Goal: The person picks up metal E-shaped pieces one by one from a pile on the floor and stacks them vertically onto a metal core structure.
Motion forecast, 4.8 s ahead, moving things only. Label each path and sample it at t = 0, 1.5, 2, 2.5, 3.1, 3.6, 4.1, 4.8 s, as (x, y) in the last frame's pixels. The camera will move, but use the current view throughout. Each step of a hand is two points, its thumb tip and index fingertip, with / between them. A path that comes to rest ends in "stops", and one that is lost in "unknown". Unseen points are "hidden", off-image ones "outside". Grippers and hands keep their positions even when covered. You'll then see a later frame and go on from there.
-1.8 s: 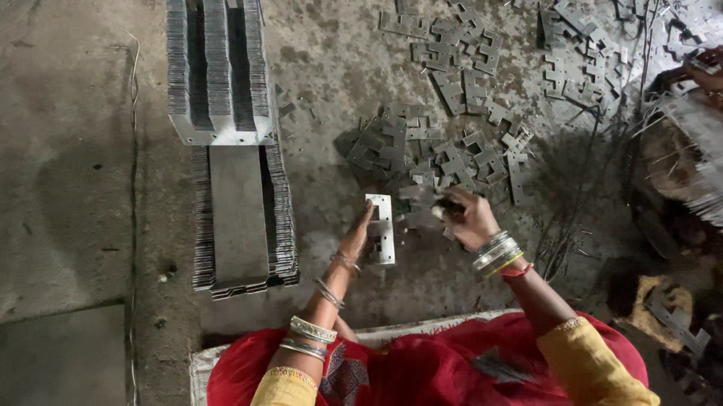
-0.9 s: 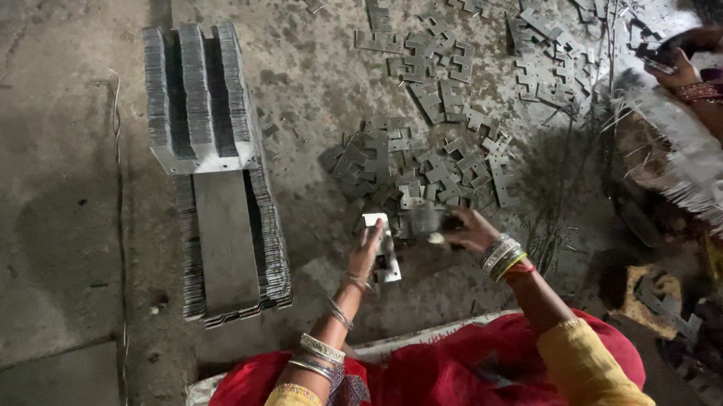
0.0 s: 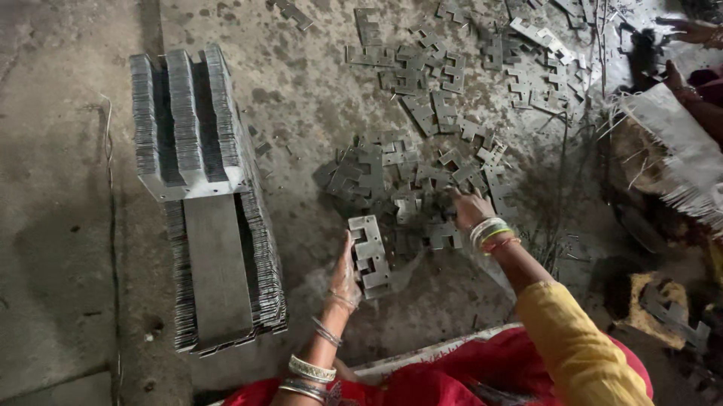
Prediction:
bunch of E-shaped metal plates: (369, 256) (371, 256) (363, 255) (368, 256) (360, 250) (354, 254) stops
E-shaped metal plate: (436, 233) (436, 233) (431, 245) (370, 253) hidden hidden hidden hidden
E-shaped metal plate: hidden hidden hidden (410, 228) (417, 214) (355, 250) hidden hidden
left hand: (347, 234)/(368, 234) (343, 228)/(371, 235) (340, 230)/(363, 228) (337, 226)/(369, 232) (334, 223)/(360, 227) (320, 226)/(336, 218) (326, 227)/(342, 216) (326, 225)/(345, 220)
right hand: (450, 217)/(449, 185) (426, 235)/(418, 206) (441, 254)/(442, 235) (418, 234)/(431, 211) (427, 222)/(434, 206) (387, 231)/(373, 219) (395, 216)/(401, 198) (398, 214)/(406, 199)

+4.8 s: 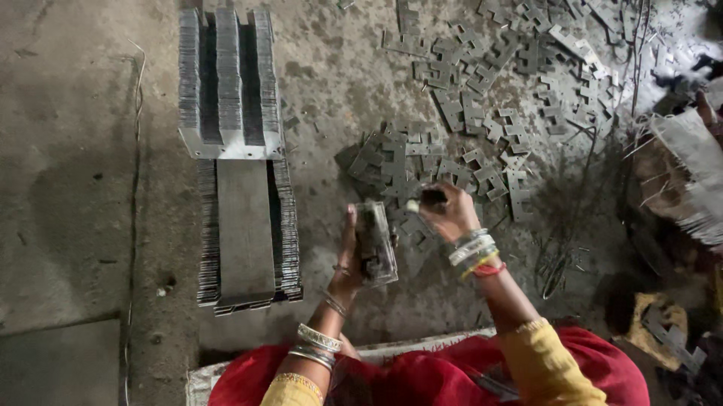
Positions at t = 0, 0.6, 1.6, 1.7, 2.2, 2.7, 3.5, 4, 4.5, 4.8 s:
bunch of E-shaped metal plates: (376, 242) (378, 244) (386, 262) (387, 263) (399, 261) (392, 254) (389, 252) (396, 249) (401, 244) (401, 252)
E-shaped metal plate: (416, 209) (381, 241) hidden hidden hidden hidden hidden hidden hidden hidden
E-shaped metal plate: (520, 195) (520, 195) (520, 195) (520, 195) (520, 195) (520, 195) (520, 195) (520, 195) (521, 200) (409, 227)
left hand: (352, 209)/(367, 208) (360, 210)/(381, 215) (366, 236)/(388, 231) (360, 234)/(383, 224) (370, 278)/(393, 242) (379, 240)/(391, 233) (368, 233)/(382, 225) (384, 224)/(401, 229) (385, 221)/(405, 226) (382, 221)/(397, 227)
right hand: (420, 208)/(429, 194) (439, 251)/(439, 233) (482, 239)/(469, 217) (475, 238)/(464, 217) (491, 197)/(492, 172) (481, 209)/(489, 197) (483, 194)/(491, 184) (470, 210)/(476, 208) (514, 203)/(519, 201) (462, 227)/(462, 208)

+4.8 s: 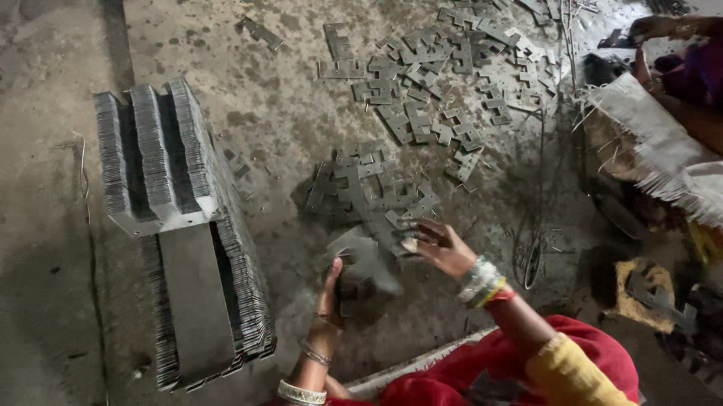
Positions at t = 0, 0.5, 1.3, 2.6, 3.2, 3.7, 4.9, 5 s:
bunch of E-shaped metal plates: (359, 288) (350, 284) (344, 283) (321, 285) (313, 281) (312, 284) (320, 286) (319, 286)
E-shaped metal plate: (367, 257) (348, 285) (342, 284) hidden hidden hidden hidden hidden
E-shaped metal plate: (464, 165) (464, 165) (463, 199) hidden hidden hidden hidden hidden
E-shaped metal plate: hidden hidden hidden (325, 196) (382, 235) (310, 278) hidden hidden
left hand: (332, 261)/(352, 263) (319, 259)/(350, 259) (319, 259)/(343, 258) (302, 266)/(319, 255) (290, 262)/(317, 251) (292, 264)/(319, 253) (301, 265)/(323, 258) (297, 264)/(324, 258)
right hand: (418, 247)/(415, 227) (430, 246)/(447, 215) (472, 214)/(474, 202) (304, 220)/(304, 179) (403, 264)/(391, 241) (382, 261)/(387, 245) (388, 261)/(390, 243) (389, 271)/(394, 251)

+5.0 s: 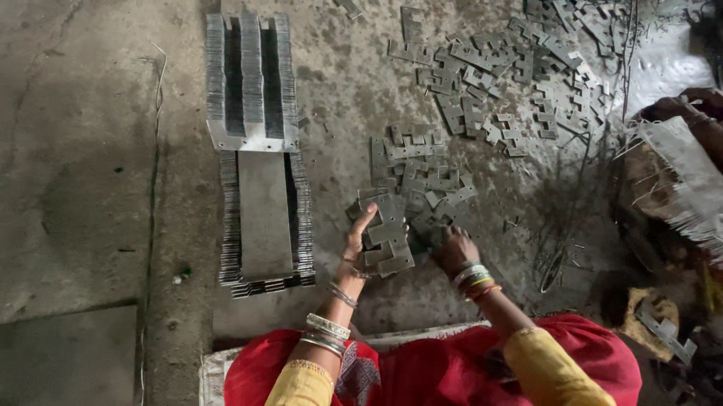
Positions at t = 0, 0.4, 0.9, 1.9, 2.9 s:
bunch of E-shaped metal plates: (384, 232) (386, 231) (385, 232) (382, 226) (301, 215)
E-shaped metal plate: (429, 233) (435, 224) (385, 229) hidden hidden
E-shaped metal plate: hidden hidden (455, 235) (452, 225) (330, 200)
left hand: (371, 207)/(392, 210) (371, 207)/(386, 208) (370, 206)/(393, 209) (372, 209)/(385, 206) (302, 209)/(308, 194)
right hand: (433, 244)/(442, 227) (447, 223)/(452, 215) (462, 226)/(465, 217) (454, 234)/(452, 225) (343, 215)/(345, 193)

